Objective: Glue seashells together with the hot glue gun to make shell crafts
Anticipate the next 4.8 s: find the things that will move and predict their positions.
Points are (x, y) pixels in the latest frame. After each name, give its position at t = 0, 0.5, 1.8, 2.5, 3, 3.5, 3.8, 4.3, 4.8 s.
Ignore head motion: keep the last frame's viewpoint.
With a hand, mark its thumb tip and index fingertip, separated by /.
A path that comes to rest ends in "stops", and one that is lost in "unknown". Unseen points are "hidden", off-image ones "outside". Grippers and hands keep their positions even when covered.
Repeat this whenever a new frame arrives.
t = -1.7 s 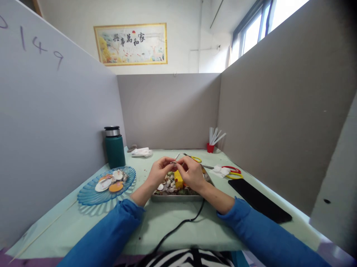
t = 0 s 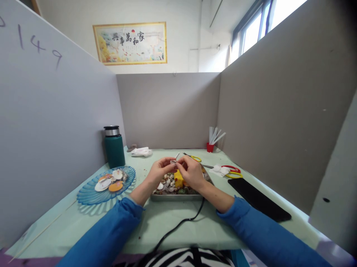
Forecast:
yellow hot glue gun: (180, 179) (180, 179) (180, 159) (176, 167) stops
small white seashell piece: (173, 162) (173, 163) (163, 158) (160, 156) stops
left hand: (176, 165)/(176, 160) (174, 164)/(176, 159) (165, 159)/(163, 157) stops
right hand: (178, 163)/(179, 166) (176, 165)/(177, 166) (179, 165)/(179, 159) (181, 173)/(178, 167) stops

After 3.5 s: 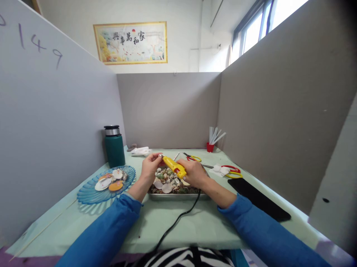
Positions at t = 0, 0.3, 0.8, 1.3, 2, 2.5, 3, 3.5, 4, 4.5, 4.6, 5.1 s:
yellow hot glue gun: (175, 167) (175, 167) (175, 166) (175, 166) (174, 167) (180, 167) (185, 179) stops
small white seashell piece: (160, 155) (160, 155) (160, 154) (160, 154) (160, 155) (159, 155) (169, 160) (173, 164) stops
left hand: (164, 156)/(162, 154) (165, 156)/(163, 155) (164, 155)/(162, 154) (164, 156)/(162, 154) (164, 156)/(162, 155) (162, 155)/(159, 153) (171, 161)/(170, 157) (175, 166)/(176, 161) (176, 165)/(172, 166) stops
right hand: (181, 172)/(177, 166) (180, 173)/(177, 167) (181, 172)/(177, 166) (181, 172)/(177, 166) (180, 172)/(176, 167) (185, 172)/(184, 166) (183, 164)/(183, 167) (175, 164)/(175, 167) (175, 162)/(173, 162) stops

